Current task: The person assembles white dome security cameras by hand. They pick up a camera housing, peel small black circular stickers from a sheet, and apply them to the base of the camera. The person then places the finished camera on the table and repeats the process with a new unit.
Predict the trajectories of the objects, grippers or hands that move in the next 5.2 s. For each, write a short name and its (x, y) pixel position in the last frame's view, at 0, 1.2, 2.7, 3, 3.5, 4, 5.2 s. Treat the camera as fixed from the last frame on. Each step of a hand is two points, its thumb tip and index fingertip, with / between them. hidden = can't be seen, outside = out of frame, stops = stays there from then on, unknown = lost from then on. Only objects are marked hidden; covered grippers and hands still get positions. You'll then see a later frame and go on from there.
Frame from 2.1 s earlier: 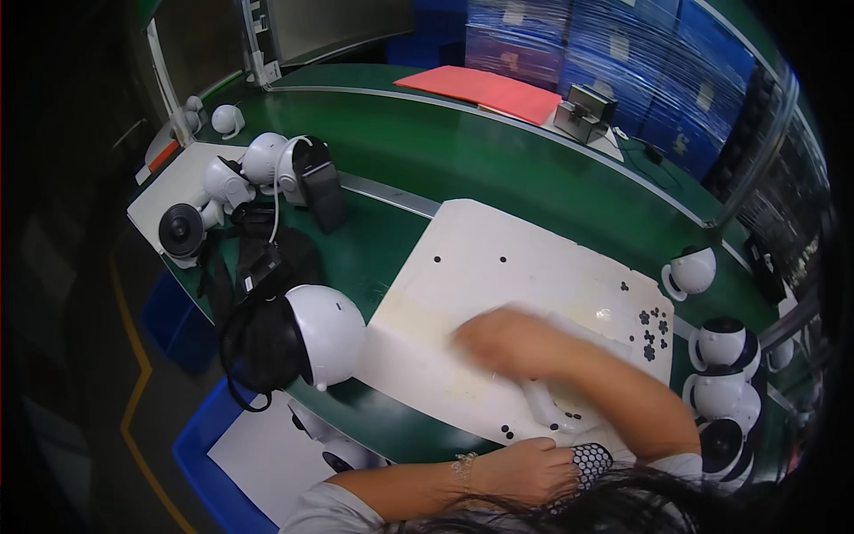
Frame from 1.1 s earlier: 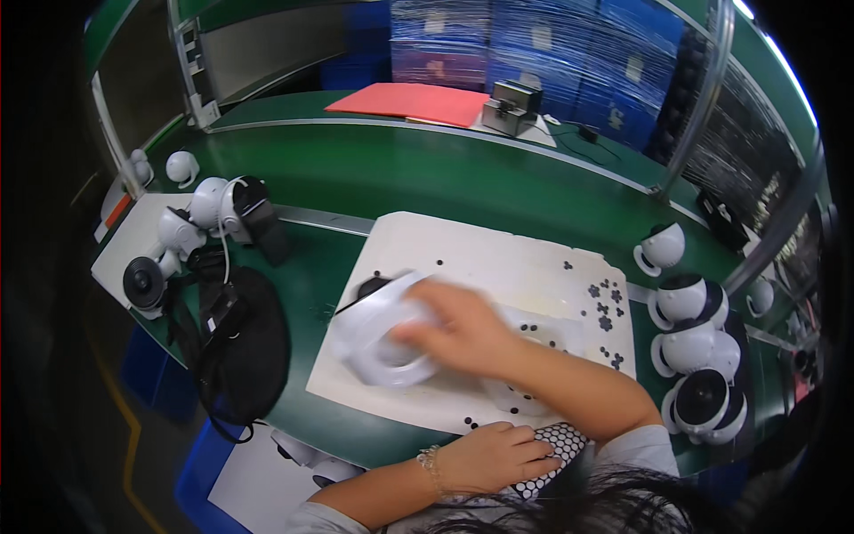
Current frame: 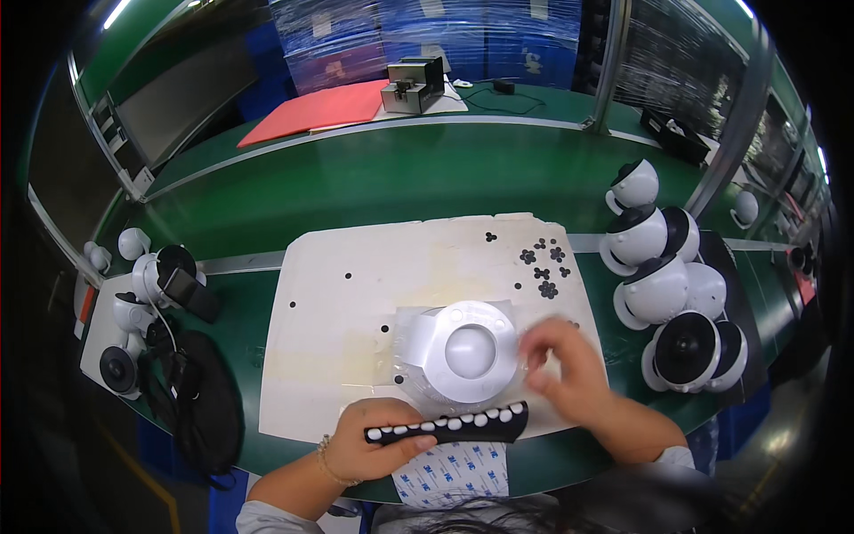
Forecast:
left hand: (426, 443)/(425, 430) (431, 433)/(424, 422) (428, 444)/(443, 428) (421, 446)/(441, 433) (420, 443)/(435, 430) stops
right hand: (507, 395)/(508, 343) (491, 421)/(488, 383) (518, 325)/(524, 253) (512, 326)/(508, 251) (506, 339)/(495, 291) (470, 345)/(463, 279) (482, 402)/(483, 397)

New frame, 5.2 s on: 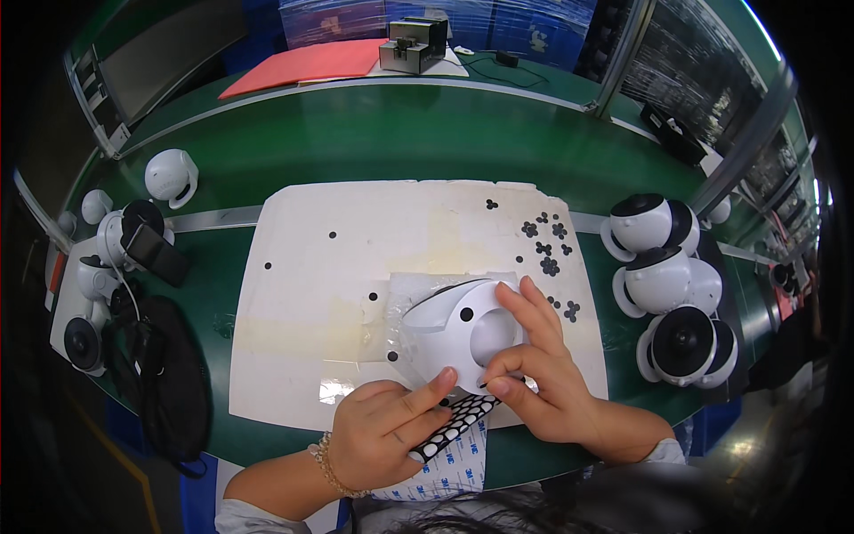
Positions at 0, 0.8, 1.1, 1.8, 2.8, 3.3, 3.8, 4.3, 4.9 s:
white dome camera: (462, 335) (466, 335) (463, 335) (458, 338) (567, 156) stops
white dome camera: (171, 178) (171, 178) (171, 178) (171, 178) (171, 178) (251, 138) (447, 334) (472, 331) (472, 331)
black dot sticker sheet: (451, 446) (451, 447) (453, 443) (453, 444) (506, 421) (482, 436) (454, 451) (438, 438) (436, 442)
left hand: (421, 434)/(440, 413) (436, 434)/(438, 413) (429, 430)/(436, 410) (429, 428)/(433, 411) (472, 457)/(477, 452) (468, 465)/(480, 454) (448, 454)/(467, 422) (434, 418)/(433, 391) (420, 424)/(424, 405)
right hand: (490, 387)/(491, 382) (482, 426)/(489, 423) (531, 388)/(538, 376) (530, 377)/(528, 361) (427, 178)/(429, 180) (302, 176)/(301, 160) (520, 293)/(515, 279) (490, 416)/(496, 396) (507, 402)/(512, 392)

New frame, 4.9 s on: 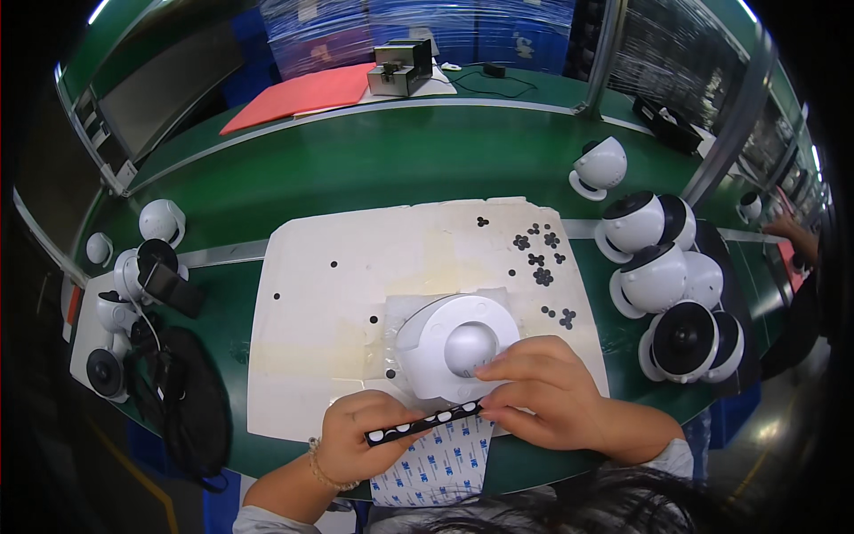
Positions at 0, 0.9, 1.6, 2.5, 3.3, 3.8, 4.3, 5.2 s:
white dome camera: (456, 347) (456, 347) (453, 350) (443, 348) (437, 348) (439, 347) (445, 347) (455, 345)
black dot sticker sheet: (432, 450) (435, 452) (449, 449) stops
left hand: (418, 434)/(420, 416) (425, 436)/(423, 420) (416, 444)/(437, 429) (414, 445)/(436, 425) (418, 438)/(436, 422) (417, 442)/(433, 421) (420, 440)/(439, 418) (424, 438)/(433, 423)
right hand: (495, 411)/(496, 401) (470, 444)/(464, 422) (504, 320)/(516, 239) (475, 353)/(470, 293) (489, 379)/(488, 355) (483, 396)/(486, 390) (487, 428)/(481, 409) (513, 372)/(508, 362)

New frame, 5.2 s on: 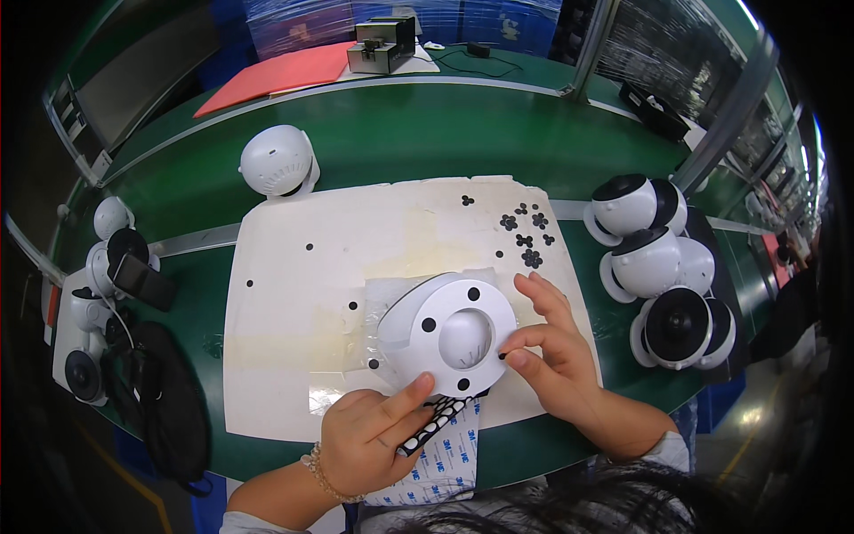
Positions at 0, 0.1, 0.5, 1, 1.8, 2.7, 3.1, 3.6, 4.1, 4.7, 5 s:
white dome camera: (447, 335) (447, 335) (449, 334) (483, 138) (591, 147) stops
white dome camera: (279, 163) (279, 163) (279, 163) (279, 163) (390, 145) (444, 336) (444, 336) (444, 336) (450, 343) (446, 343) (434, 346)
black dot sticker sheet: (439, 447) (439, 447) (439, 447) (446, 439) (467, 433) (433, 462) (429, 459) (434, 442) (453, 438) stops
left hand: (413, 433)/(422, 418) (414, 433)/(422, 418) (415, 432)/(422, 417) (428, 437)/(436, 412) (442, 449)/(456, 420) (427, 432)/(423, 420) (426, 429)/(419, 417) (416, 436)/(422, 418) (422, 436)/(428, 425) (428, 435)/(429, 422) (430, 443)/(432, 423)
right hand: (508, 362)/(502, 351) (509, 362)/(504, 350) (523, 345)/(519, 323) (510, 178)/(505, 173) (398, 152)/(406, 132) (451, 437)/(445, 424) (460, 431)/(442, 430) (451, 495)/(438, 492) (510, 311)/(519, 239) (509, 316)/(517, 272) (462, 338)/(456, 284)

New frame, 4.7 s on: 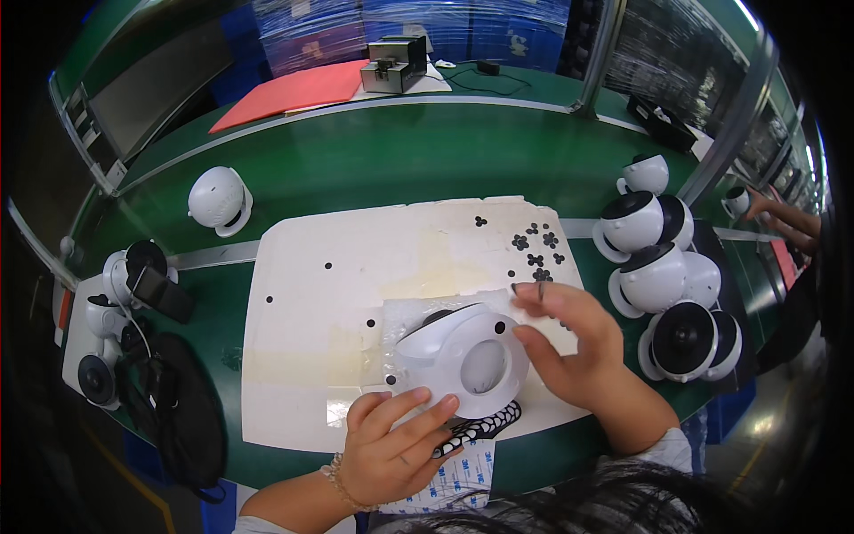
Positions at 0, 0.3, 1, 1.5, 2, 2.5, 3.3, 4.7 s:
white dome camera: (460, 359) (448, 362) (455, 361) (453, 359) (458, 362) (466, 361) (467, 360) (656, 175)
white dome camera: (219, 200) (219, 200) (219, 200) (219, 200) (219, 200) (219, 200) (219, 200) (406, 216)
black dot sticker sheet: (464, 451) (469, 450) (469, 453) (466, 457) (466, 457) (472, 455) (474, 454) (495, 451)
left hand: (441, 446)/(443, 434) (444, 454)/(445, 434) (441, 446)/(444, 429) (449, 444)/(438, 432) (458, 444)/(427, 439) (457, 445)/(428, 439) (456, 443)/(430, 437) (455, 468)/(496, 443)
right hand: (520, 334)/(527, 294) (475, 355)/(470, 305) (502, 382)/(502, 371) (488, 407)/(489, 402) (489, 430)/(491, 407) (525, 386)/(523, 377) (521, 372)/(511, 352) (437, 182)/(440, 182)

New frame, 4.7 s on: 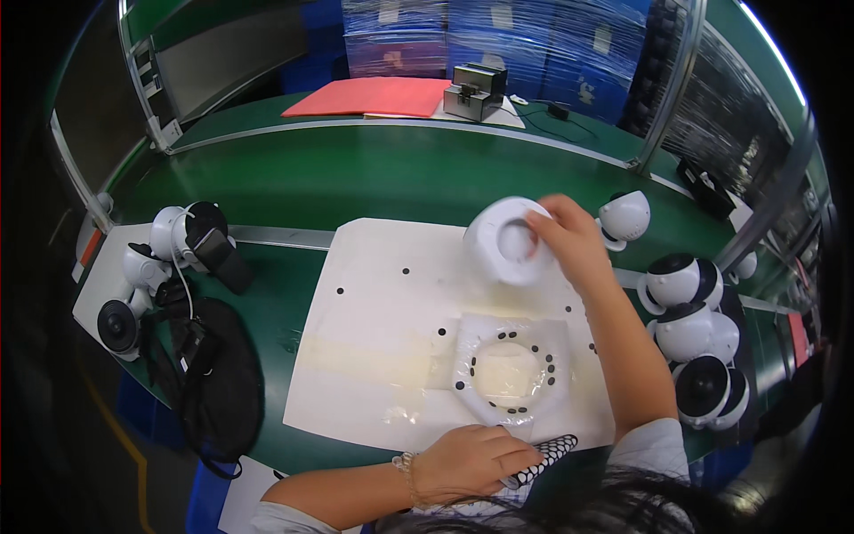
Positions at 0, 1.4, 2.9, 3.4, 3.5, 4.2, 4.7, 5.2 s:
white dome camera: (511, 242) (535, 367) (533, 370) (528, 373) (528, 373) (519, 374) (531, 372) (527, 372)
black dot sticker sheet: (535, 463) (500, 461) (514, 460) (509, 461) (510, 460) (510, 462) stops
left hand: (494, 477)/(539, 455) (491, 443)/(491, 429) (490, 456)/(508, 439) (488, 457)/(500, 443) (488, 456)/(500, 441) (488, 457)/(504, 443) (493, 454)/(501, 440) (497, 451)/(497, 442)
right hand: (531, 217)/(530, 217) (550, 428)/(552, 420) (589, 359)/(607, 299) (579, 353)/(593, 301) (579, 357)/(588, 320) (550, 368)/(551, 333) (564, 407)/(564, 400) (544, 421)/(544, 414)

